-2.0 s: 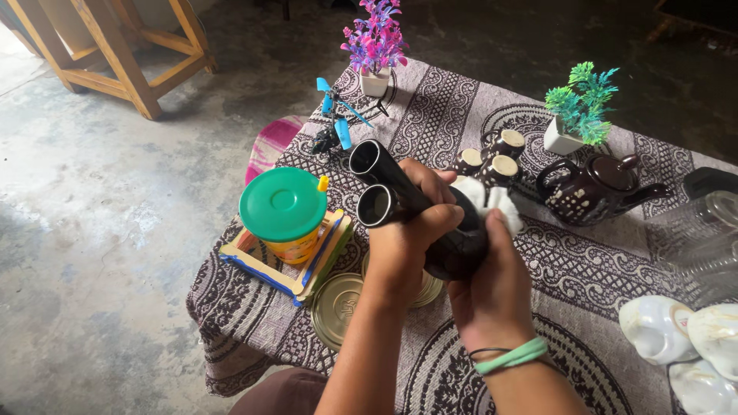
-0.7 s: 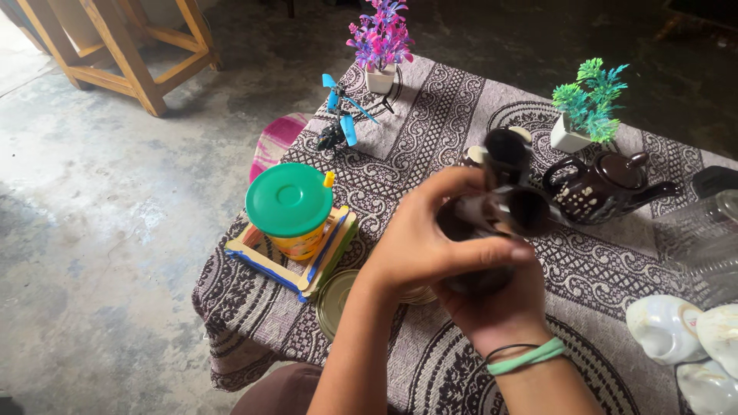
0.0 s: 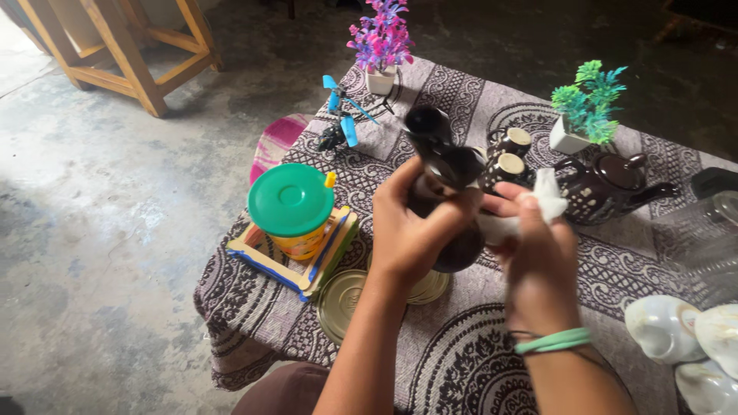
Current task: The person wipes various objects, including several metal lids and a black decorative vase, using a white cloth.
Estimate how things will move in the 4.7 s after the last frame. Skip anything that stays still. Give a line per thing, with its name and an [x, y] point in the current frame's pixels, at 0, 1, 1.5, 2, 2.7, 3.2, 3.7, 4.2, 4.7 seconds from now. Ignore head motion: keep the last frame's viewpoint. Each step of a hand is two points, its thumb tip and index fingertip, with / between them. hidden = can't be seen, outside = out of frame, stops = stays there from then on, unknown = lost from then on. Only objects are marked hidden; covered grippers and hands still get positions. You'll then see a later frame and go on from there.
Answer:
black two-necked vase: [444, 196] [468, 209] [472, 220] [487, 223] [492, 209] [461, 193] [433, 153] [439, 155] [432, 167]
white cloth: [525, 210] [463, 128] [484, 142] [522, 146] [583, 132] [463, 176] [433, 195] [463, 169] [464, 169]
left hand: [469, 200]/[464, 177] [485, 236]/[487, 204] [489, 246]/[484, 218] [502, 253]/[489, 219] [451, 185]/[471, 179] [412, 169]/[420, 160] [394, 163]/[388, 145] [375, 161]/[430, 154] [416, 175]/[443, 152]
right hand: [526, 201]/[502, 197] [528, 68]/[439, 81] [512, 85]/[465, 120] [530, 81]/[509, 159] [613, 48]/[563, 146] [510, 156]/[482, 145] [438, 181]/[465, 151] [446, 156]/[446, 132] [447, 158]/[461, 147]

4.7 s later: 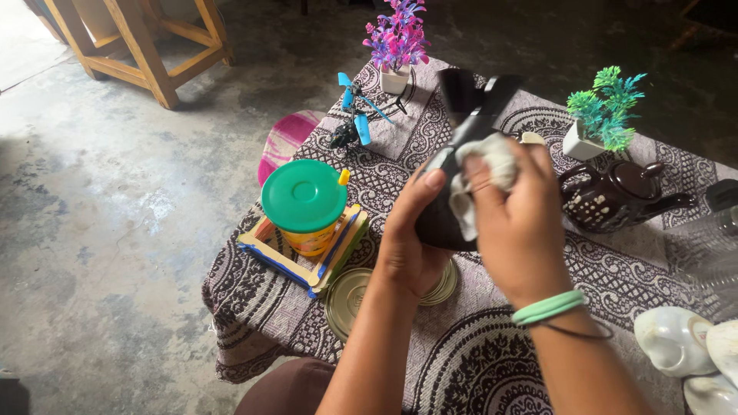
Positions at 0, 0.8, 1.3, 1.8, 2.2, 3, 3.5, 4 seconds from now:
black two-necked vase: [452, 167] [438, 158] [431, 153] [446, 160] [446, 156] [494, 165] [467, 213] [451, 206]
white cloth: [484, 171] [462, 183] [451, 183] [471, 193] [471, 187] [560, 169] [530, 175] hidden
left hand: [437, 175]/[463, 152] [423, 169]/[428, 153] [420, 169]/[420, 164] [440, 180]/[430, 171] [441, 174]/[434, 176] [501, 205]/[476, 172] [474, 179]/[477, 176] [447, 177]/[450, 172]
right hand: [468, 158]/[482, 148] [455, 185]/[475, 160] [453, 194]/[447, 169] [460, 191]/[464, 199] [463, 190]/[462, 180] [551, 177]/[511, 161] [546, 185]/[511, 173] [480, 225]/[460, 202]

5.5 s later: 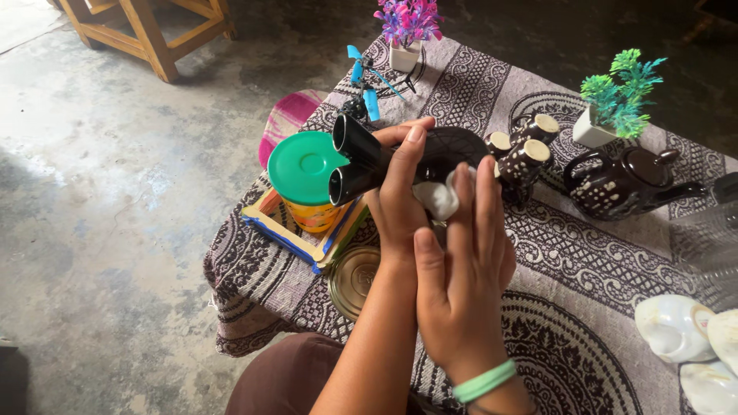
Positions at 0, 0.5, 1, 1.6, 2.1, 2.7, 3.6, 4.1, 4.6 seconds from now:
black two-necked vase: [432, 161] [452, 180] [474, 170] [447, 161] [473, 43] [475, 64] [462, 97] [459, 101] [456, 103]
white cloth: [436, 198] [509, 141] [561, 175] [516, 155] [511, 61] hidden hidden hidden hidden
left hand: [410, 137]/[416, 134] [447, 148]/[451, 143] [521, 183]/[492, 146] [488, 172]/[464, 157] [494, 79]/[464, 35] [464, 94]/[459, 59] [457, 121]/[446, 92] [455, 135]/[431, 94] [443, 131]/[427, 97]
right hand: [428, 236]/[464, 173] [516, 134]/[474, 140] [560, 179]/[522, 166] [525, 156]/[505, 149] [509, 66]/[490, 39] [465, 111]/[470, 85] [463, 121]/[456, 99] [467, 120]/[452, 91] [468, 124]/[464, 94]

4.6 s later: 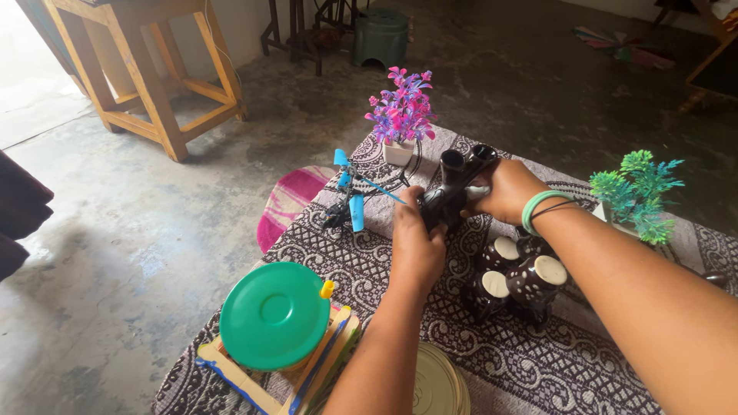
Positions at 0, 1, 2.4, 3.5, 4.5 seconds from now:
white cloth: hidden hidden [602, 243] outside outside
left hand: [438, 227]/[418, 189] [441, 233]/[399, 187] [579, 256]/[592, 231] outside/[493, 373] outside/[433, 361]
right hand: [467, 216]/[462, 182] [468, 220]/[478, 181] [580, 245]/[571, 215] outside/[529, 403] outside

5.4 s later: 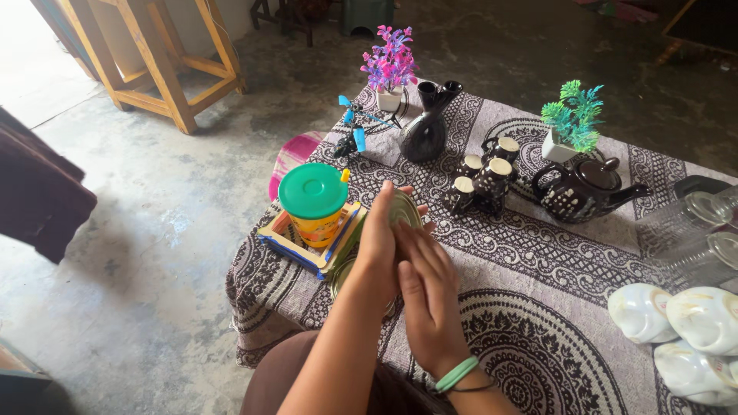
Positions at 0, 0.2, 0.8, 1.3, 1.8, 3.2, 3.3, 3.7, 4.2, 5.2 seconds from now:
white cloth: hidden hidden hidden [420, 204] hidden [404, 243] [405, 248] [441, 236] [430, 251] [403, 204]
gold metal lid: [402, 217] [409, 228] [407, 221] [413, 233] [407, 226] [391, 220] [390, 221] [404, 223] [406, 230] hidden
left hand: [387, 187]/[413, 193] [398, 193]/[423, 200] [386, 186]/[421, 190] [398, 193]/[431, 195] [391, 191]/[422, 192] [377, 189]/[402, 186] [373, 189]/[396, 185] [377, 187]/[395, 199] [397, 189]/[426, 182] [394, 180]/[426, 191]
right hand: [410, 264]/[403, 225] [423, 251]/[422, 214] [403, 277]/[402, 229] [428, 216]/[419, 197] [422, 237]/[418, 222] [403, 272]/[403, 235] [402, 274]/[400, 241] [436, 238]/[428, 235] [439, 217]/[429, 227] [413, 218]/[404, 199]

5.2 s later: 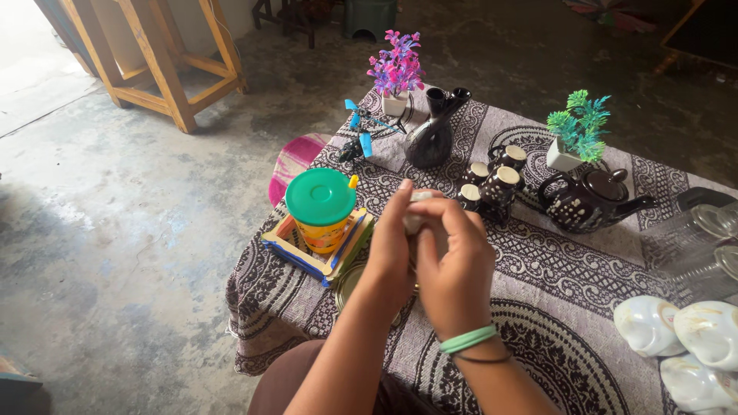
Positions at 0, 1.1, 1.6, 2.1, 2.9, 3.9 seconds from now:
white cloth: [415, 210] [424, 279] [431, 211] [419, 219] [516, 262] [512, 273]
gold metal lid: hidden [403, 223] [417, 234] [416, 243] [490, 252] [498, 253]
left hand: [403, 186]/[435, 197] [380, 178]/[415, 180] [395, 187]/[433, 189] [409, 192]/[441, 192] [483, 282]/[472, 227] [450, 291]/[429, 235]
right hand: [425, 225]/[417, 206] [420, 250]/[411, 229] [442, 220]/[430, 203] [433, 228]/[423, 210] [517, 257]/[521, 243] [513, 267]/[517, 252]

